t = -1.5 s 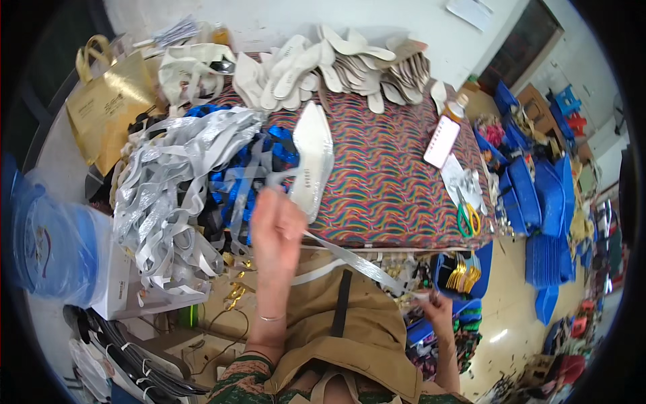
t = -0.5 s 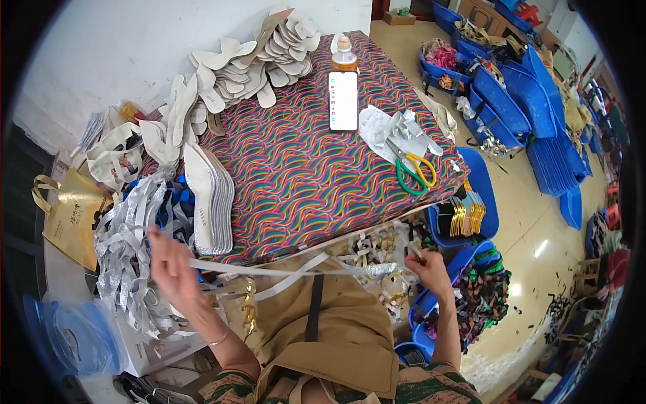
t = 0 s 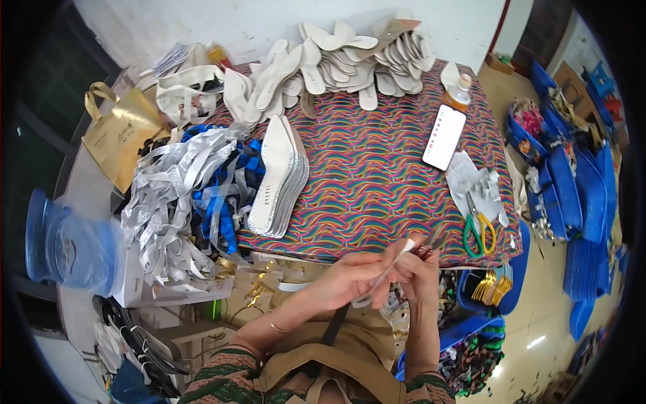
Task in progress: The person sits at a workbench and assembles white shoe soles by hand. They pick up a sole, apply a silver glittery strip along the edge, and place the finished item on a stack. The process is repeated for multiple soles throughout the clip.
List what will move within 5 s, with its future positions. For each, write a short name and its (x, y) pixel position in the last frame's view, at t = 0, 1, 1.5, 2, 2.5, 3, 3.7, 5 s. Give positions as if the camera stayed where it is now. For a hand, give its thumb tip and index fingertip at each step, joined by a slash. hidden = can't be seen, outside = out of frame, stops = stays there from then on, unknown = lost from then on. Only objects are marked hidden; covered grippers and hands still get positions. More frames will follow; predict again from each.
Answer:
silver glittery strip: (384, 277) (370, 220) (369, 223) (371, 213) (388, 220) (386, 223) (389, 245) (386, 241)
small metal snips: (432, 240) (368, 150) (362, 153) (378, 142) (410, 145) (407, 146) (420, 146) hidden
white pointed sole: hidden (283, 66) (280, 71) (297, 70) (362, 166) (346, 198) stops
small bunch of white soles: hidden hidden hidden hidden (287, 80) (283, 72) (376, 159) (376, 159)
stack of white soles: (238, 96) (238, 96) (238, 96) (238, 96) (238, 96) (238, 96) (238, 96) (269, 94)
left hand: (384, 265)/(395, 274) (279, 134)/(260, 106) (279, 99)/(269, 91) (299, 68)/(304, 78) (352, 155)/(348, 143) (288, 94)/(264, 73) (333, 108)/(320, 90) (263, 98)/(266, 79)
right hand: (403, 256)/(407, 250) (354, 157)/(357, 159) (350, 160)/(352, 162) (362, 148)/(364, 151) (398, 139)/(399, 144) (394, 139)/(395, 144) (404, 141)/(404, 145) (408, 154)/(411, 152)

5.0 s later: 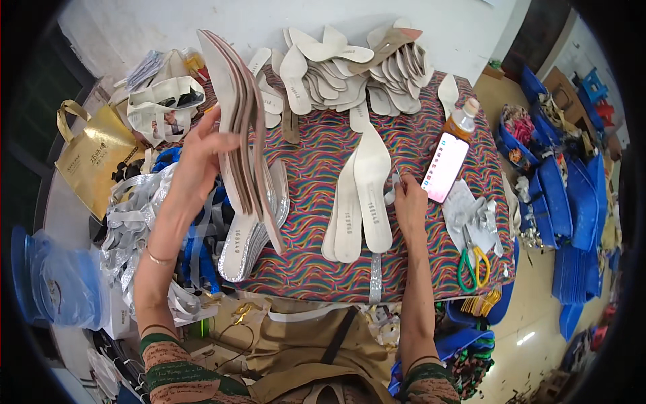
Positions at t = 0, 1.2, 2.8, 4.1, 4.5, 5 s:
small metal snips: hidden (409, 255) (426, 173) hidden hidden hidden
stack of white soles: (240, 131) (326, 203) (352, 216) (323, 208) stops
white pointed sole: (257, 64) (257, 64) (257, 64) (246, 90) (243, 93) (204, 42)
brown cardboard sole piece: (291, 125) (291, 125) (291, 125) (291, 125) (281, 100) (283, 101)
left hand: (233, 139)/(238, 107) (289, 278)/(308, 208) (252, 116)/(249, 104) (221, 92)/(228, 98) (219, 103)/(223, 103) (162, 50)/(172, 55)
right hand: (400, 183)/(404, 180) (382, 271)/(381, 256) (392, 174)/(393, 159) (269, 112)/(269, 109) (276, 130)/(269, 123) (270, 125)/(273, 126)

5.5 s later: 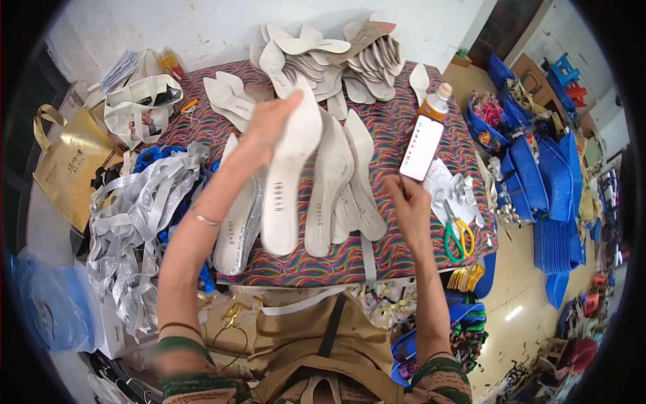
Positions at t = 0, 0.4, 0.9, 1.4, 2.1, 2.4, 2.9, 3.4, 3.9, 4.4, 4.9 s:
silver glittery strip: (368, 260) (368, 270) (366, 261) (422, 239) (389, 292) (367, 305) (397, 302) (368, 246) (410, 259) (390, 287) (383, 293)
small metal snips: hidden (376, 238) (407, 248) (437, 256) (400, 330) (406, 307) (414, 264) hidden hidden hidden hidden
white pointed sole: (290, 167) (318, 184) (322, 183) (333, 170) (352, 183) (352, 183) (352, 183) (348, 173) (349, 237) (351, 308) (351, 316)
left hand: (298, 93)/(308, 109) (348, 176)/(316, 133) (341, 220)/(301, 175) (338, 217)/(322, 174) (391, 265)/(407, 270) (367, 253)/(384, 254) (384, 291)/(395, 307) (365, 177)/(352, 161) (368, 251)/(352, 219) (355, 289)/(358, 281) (355, 298)/(357, 287)
right hand: (390, 183)/(387, 183) (370, 240)/(379, 233) (384, 243)/(391, 239) (423, 259)/(423, 256) (392, 323)/(392, 308) (374, 335)/(374, 324) (394, 278)/(390, 272) (375, 175)/(376, 172) (464, 209)/(459, 207) (394, 282)/(389, 274) (385, 293)/(383, 282)

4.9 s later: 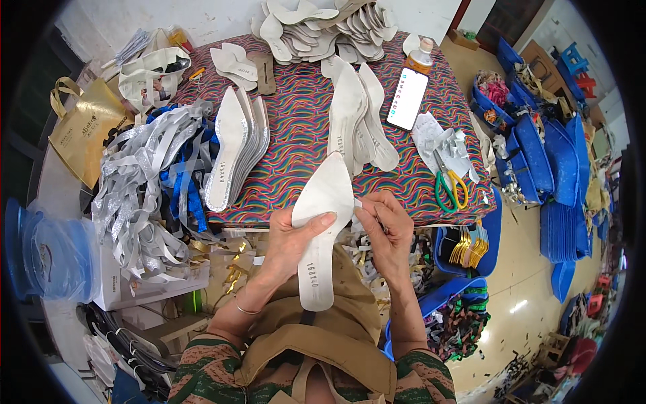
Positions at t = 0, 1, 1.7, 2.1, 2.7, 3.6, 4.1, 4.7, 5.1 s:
silver glittery strip: (358, 212) (358, 216) (360, 198) (358, 217) (364, 222) (352, 232) (343, 216) (353, 248) (354, 232)
small metal snips: hidden (361, 236) hidden hidden (397, 219) hidden hidden hidden (439, 223)
white pointed sole: (321, 228) (328, 214) (340, 194) (345, 193) (357, 213) (305, 181) (303, 199) (299, 216) (281, 224)
left hand: (330, 219)/(334, 209) (339, 200)/(347, 193) (334, 202)/(346, 199) (341, 199)/(358, 210) (363, 238)/(370, 220) (310, 177)/(321, 157) (354, 249)/(358, 235) (322, 239)/(326, 231) (320, 242)/(321, 231)
right hand: (361, 214)/(358, 202) (346, 234)/(341, 232) (352, 209)/(350, 210) (352, 258)/(355, 254) (374, 219)/(373, 213) (354, 267)/(358, 257) (377, 246)/(377, 244) (389, 248)/(384, 225) (411, 228)/(413, 225)

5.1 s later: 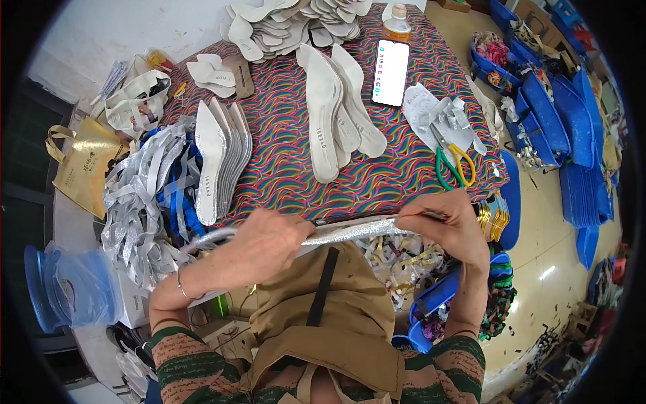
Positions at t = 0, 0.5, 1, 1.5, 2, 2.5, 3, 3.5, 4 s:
silver glittery strip: (338, 233) (328, 206) (287, 159) (260, 153) (226, 129) (257, 161) (252, 167) (255, 150) (270, 148)
small metal snips: (434, 214) (400, 254) (374, 264) (373, 236) (383, 261) (368, 233) (353, 204) (371, 229) hidden
white pointed sole: (252, 237) (315, 254) (307, 240) (300, 226) (285, 200) (310, 203) (309, 214) stops
left hand: (305, 247)/(305, 235) (339, 237)/(350, 220) (295, 191)/(324, 194) (326, 220)/(340, 213) (303, 176)/(314, 182) (303, 167)/(309, 171) (301, 178)/(310, 182) (330, 204)/(340, 200) (339, 209)/(346, 204)
right hand: (401, 223)/(404, 219) (366, 252)/(370, 247) (341, 260)/(341, 255) (346, 238)/(341, 228) (364, 257)/(360, 248) (395, 211)/(385, 209) (362, 217)/(352, 216) (347, 229)/(355, 236) (351, 238)/(348, 229)

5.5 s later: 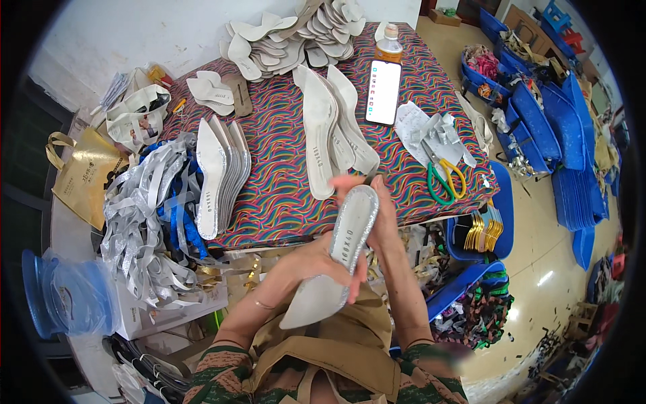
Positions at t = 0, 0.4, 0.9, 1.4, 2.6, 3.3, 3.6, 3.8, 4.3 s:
silver glittery strip: (369, 192) (338, 190) (332, 194) (273, 219) (267, 223) stops
small metal snips: hidden (379, 185) (371, 188) (317, 240) hidden (325, 246) (445, 215) (488, 241) hidden
white pointed sole: (335, 258) (333, 243) (305, 254) (266, 165) stops
silver glittery strip: hidden hidden hidden (287, 268) (311, 266) (291, 238) (305, 254) (305, 245) (329, 229)
translucent backing strip: hidden hidden hidden hidden hidden (310, 219) (373, 227) (406, 237) (467, 254)
left hand: (355, 280)/(366, 270) (331, 220)/(359, 230) (300, 216)/(319, 207) (264, 189)/(254, 175) (229, 247)/(243, 232) (277, 221)/(294, 203) (296, 234)/(314, 232) (315, 236)/(331, 239) (314, 237)/(329, 230)
right hand: (378, 171)/(337, 184) (350, 184)/(345, 188) (353, 188)/(347, 203) (313, 244)/(317, 251) (411, 279)/(410, 276) (309, 244)/(312, 241) (421, 215)/(424, 217) (475, 234)/(475, 240) (500, 264)/(502, 268)

